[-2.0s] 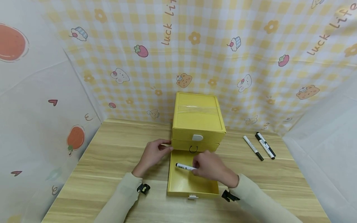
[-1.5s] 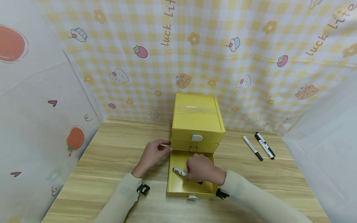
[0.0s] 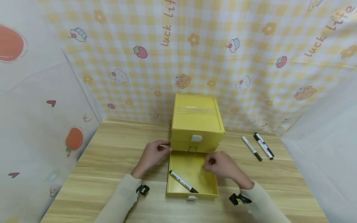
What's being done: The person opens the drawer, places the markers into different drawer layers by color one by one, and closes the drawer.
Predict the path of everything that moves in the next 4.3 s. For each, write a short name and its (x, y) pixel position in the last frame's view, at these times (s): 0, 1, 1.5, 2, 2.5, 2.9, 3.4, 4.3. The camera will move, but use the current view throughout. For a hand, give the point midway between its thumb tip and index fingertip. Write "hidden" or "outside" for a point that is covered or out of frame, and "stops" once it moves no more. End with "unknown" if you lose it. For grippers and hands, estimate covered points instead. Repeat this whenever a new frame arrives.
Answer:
white marker with black cap and white end: (252, 148) (252, 148) (251, 148) (251, 148) (250, 148) (247, 148) (240, 148) (239, 150)
right hand: (204, 169) (244, 148) (251, 150) (250, 150) (249, 150) (245, 150) (239, 150) (237, 152)

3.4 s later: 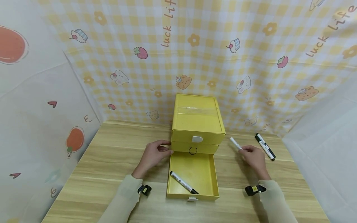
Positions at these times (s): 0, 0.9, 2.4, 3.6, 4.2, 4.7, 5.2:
white marker with black cap and white end: (241, 149) (239, 151) (209, 150) (206, 155) (202, 159) (202, 163) (200, 165)
right hand: (240, 151) (238, 153) (209, 154) (207, 159) (202, 163) (200, 166) (198, 166)

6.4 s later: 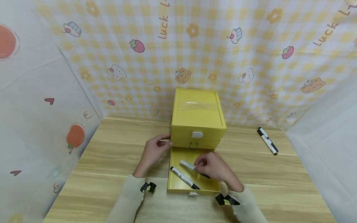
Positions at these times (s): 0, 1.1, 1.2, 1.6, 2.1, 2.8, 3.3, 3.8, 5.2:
white marker with black cap and white end: (195, 169) (192, 179) stops
right hand: (194, 170) (201, 164) (205, 161) (227, 150) (249, 144) (274, 147) (274, 151) (274, 153) (268, 153)

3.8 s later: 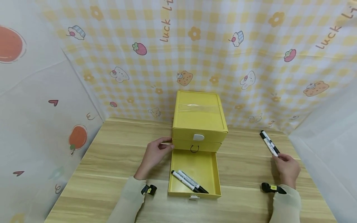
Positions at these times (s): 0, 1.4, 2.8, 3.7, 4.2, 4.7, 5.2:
white marker with black cap: (269, 146) (264, 147) (252, 140) (253, 139) (251, 140) (240, 144) (225, 148)
right hand: (277, 156) (271, 157) (263, 146) (266, 145) (266, 145) (257, 148) (241, 150)

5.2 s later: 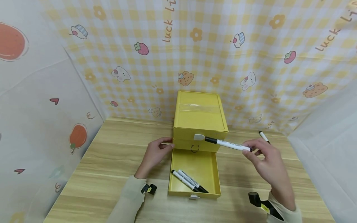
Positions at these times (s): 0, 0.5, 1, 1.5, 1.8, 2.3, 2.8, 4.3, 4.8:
white marker with black cap: (229, 145) (219, 148) (212, 151) (206, 153) (202, 154) (198, 161) (196, 163) (188, 166) (187, 173)
right hand: (241, 150) (231, 153) (223, 156) (216, 158) (212, 158) (207, 163) (203, 165) (199, 173) (200, 174)

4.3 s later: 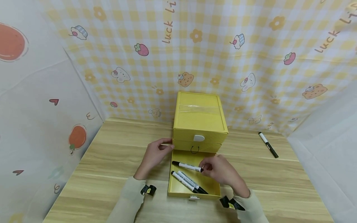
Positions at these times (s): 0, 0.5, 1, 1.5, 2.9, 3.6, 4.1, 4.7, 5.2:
right hand: (199, 174) (200, 175) (204, 166) (223, 153) (268, 146) (276, 153) (276, 155) stops

